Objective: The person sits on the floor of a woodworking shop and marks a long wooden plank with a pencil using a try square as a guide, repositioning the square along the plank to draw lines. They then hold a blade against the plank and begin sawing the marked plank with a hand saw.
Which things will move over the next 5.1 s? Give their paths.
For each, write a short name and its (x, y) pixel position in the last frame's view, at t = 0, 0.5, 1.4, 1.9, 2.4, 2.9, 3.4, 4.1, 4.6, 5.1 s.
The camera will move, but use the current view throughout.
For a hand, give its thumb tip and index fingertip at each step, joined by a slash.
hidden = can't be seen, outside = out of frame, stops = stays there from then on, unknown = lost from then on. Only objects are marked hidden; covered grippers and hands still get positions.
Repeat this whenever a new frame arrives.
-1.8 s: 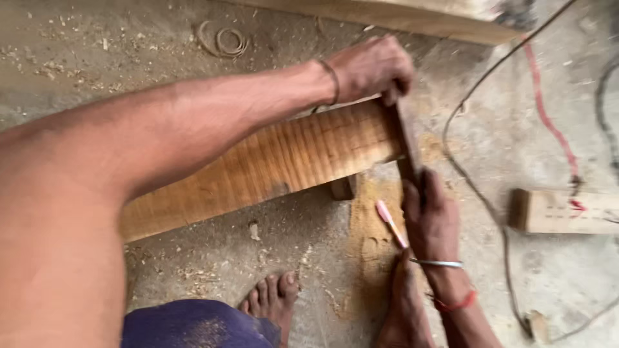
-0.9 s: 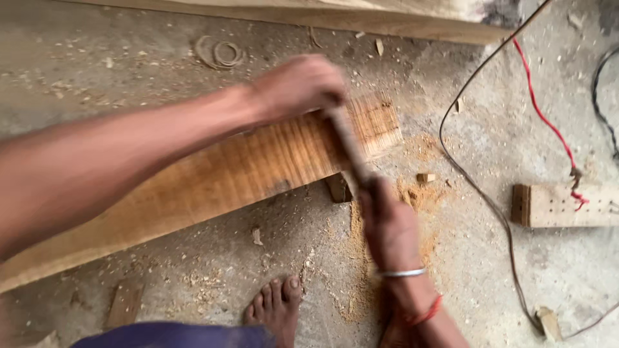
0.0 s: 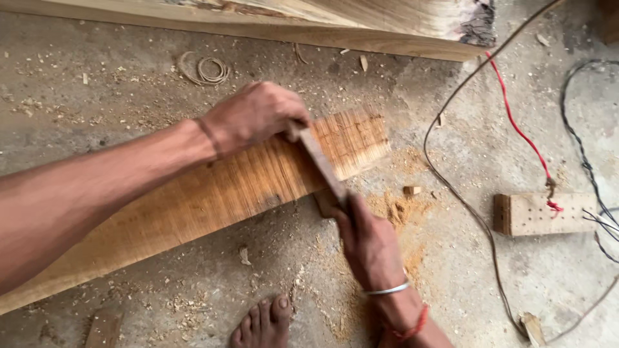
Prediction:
wooden try square: (323, 166) (430, 133) (429, 136) (441, 206) (476, 239) (476, 239) (436, 193) hidden (376, 87) (462, 253)
pink pen: (375, 237) (375, 237) (375, 237) (375, 237) (357, 208) (404, 165) (423, 154) (518, 173) (466, 116) (421, 145)
left hand: (302, 120)/(299, 126) (419, 25)/(400, 38) (401, 90)/(402, 92) (322, 151)/(318, 105) (276, 176)/(270, 91) (276, 204)/(272, 121) (276, 217)/(273, 129) (265, 278)/(257, 270) (271, 259)/(265, 248) (305, 157)/(312, 144)
right hand: (342, 218)/(347, 210) (422, 173)/(427, 175) (417, 162)/(428, 162) (411, 205)/(421, 199) (351, 207)/(363, 207) (402, 171)/(404, 176) (415, 166)/(427, 156) (484, 158)/(460, 148) (422, 92)/(402, 107) (393, 146)/(380, 145)

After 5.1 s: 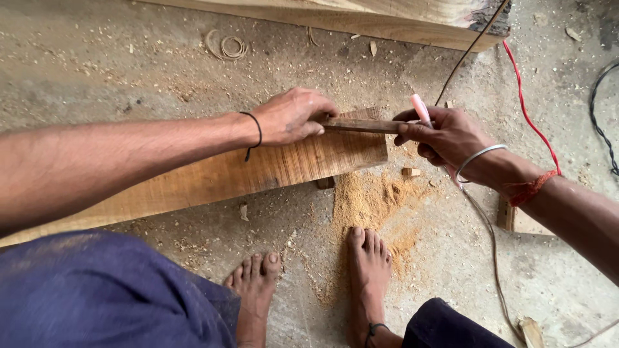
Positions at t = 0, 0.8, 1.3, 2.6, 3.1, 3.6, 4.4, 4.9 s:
wooden try square: (346, 125) (371, 110) (371, 97) (370, 96) (379, 95) stops
pink pen: (427, 124) (430, 119) (434, 117) (433, 116) stops

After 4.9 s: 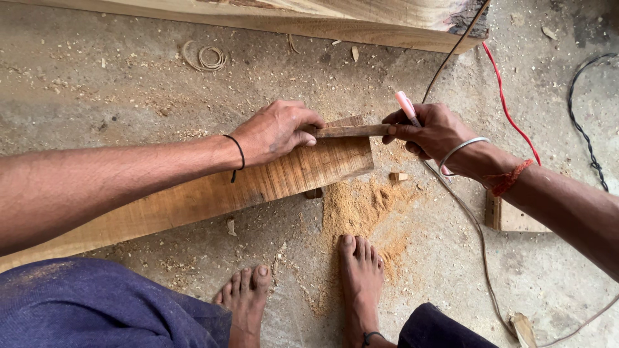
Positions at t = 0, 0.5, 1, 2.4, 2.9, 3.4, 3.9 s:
pink pen: (412, 118) (413, 118) (412, 118) (373, 149) (380, 146) (386, 146) (420, 144)
right hand: (391, 132)/(386, 136) (390, 130)/(384, 130) (388, 131)/(383, 131) (353, 157)/(337, 140) (359, 151)/(346, 141) (364, 152)/(353, 141) (392, 149)/(382, 138)

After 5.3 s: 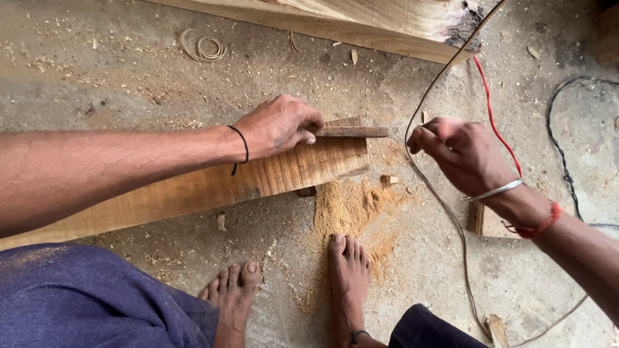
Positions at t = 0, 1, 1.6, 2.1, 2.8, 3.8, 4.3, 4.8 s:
long wooden plank with saw marks: (169, 195) (169, 172) (171, 165) stops
wooden try square: (335, 131) (354, 164) (354, 167) (352, 168) (354, 168) (353, 170) (359, 172) (359, 171)
pink pen: (435, 129) (413, 153) (416, 144) (421, 144) (421, 143) (426, 147) stops
left hand: (316, 139)/(317, 131) (303, 199)/(341, 186) (319, 214)/(336, 165) (319, 216)/(328, 166) (319, 216)/(329, 167) (316, 212)/(313, 179) (319, 216)/(317, 182) (317, 218)/(319, 179)
right hand: (416, 134)/(414, 142) (390, 148)/(381, 151) (395, 143)/(385, 144) (399, 143)/(387, 143) (402, 144)/(389, 143) (407, 149)/(395, 148) stops

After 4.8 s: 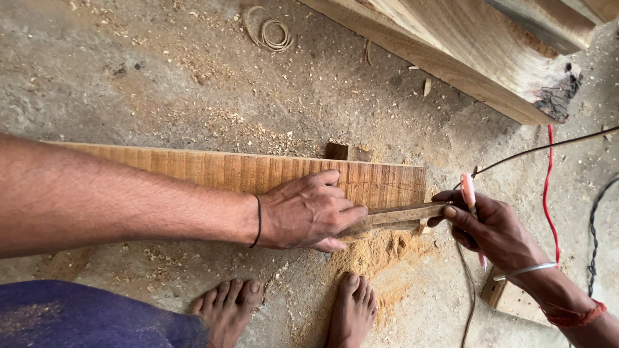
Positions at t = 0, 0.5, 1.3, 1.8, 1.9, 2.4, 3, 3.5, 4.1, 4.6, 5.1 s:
pink pen: (474, 212) (474, 213) (474, 211) (471, 198) (493, 188) (481, 171) (458, 186) (467, 189) (491, 181) (487, 184) (498, 181)
left hand: (337, 257)/(349, 215) (338, 258)/(343, 218) (339, 256)/(352, 214) (343, 256)/(369, 221) (341, 255)/(369, 221) (347, 249)/(359, 225) (341, 251)/(354, 223) (340, 248)/(352, 222) (338, 253)/(352, 223) stops
right hand: (450, 210)/(435, 200) (450, 211)/(435, 201) (448, 212)/(433, 202) (454, 204)/(443, 204) (486, 186)/(470, 193) (483, 173)/(469, 179) (454, 190)/(444, 189) (463, 191)/(453, 190) (478, 186)/(469, 185) (478, 190)/(468, 184) (486, 185)/(482, 186)

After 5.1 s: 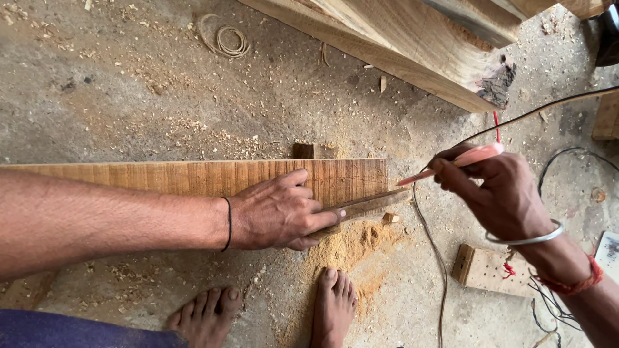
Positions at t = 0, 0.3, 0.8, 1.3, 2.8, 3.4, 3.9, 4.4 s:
long wooden plank with saw marks: (172, 178) (172, 178) (172, 178) (172, 178) (172, 178) outside (70, 194) (13, 148)
wooden try square: (360, 207) (359, 206) (358, 208) (368, 270) hidden hidden hidden hidden
pink pen: (450, 165) (417, 194) (478, 170) (416, 261) hidden (382, 136) (390, 163) (392, 109)
left hand: (315, 249)/(327, 216) (320, 242)/(324, 218) (318, 246)/(329, 218) (332, 294)/(323, 272) (228, 205)/(228, 163) (126, 206)/(61, 142) (102, 229)/(48, 148) (97, 183)/(46, 99)
right hand: (440, 170)/(438, 172) (399, 198)/(401, 195) (466, 163)/(454, 177) (416, 281)/(406, 251) (403, 202)/(409, 184) (373, 140)/(383, 131) (376, 161)/(381, 166) (379, 109)/(383, 91)

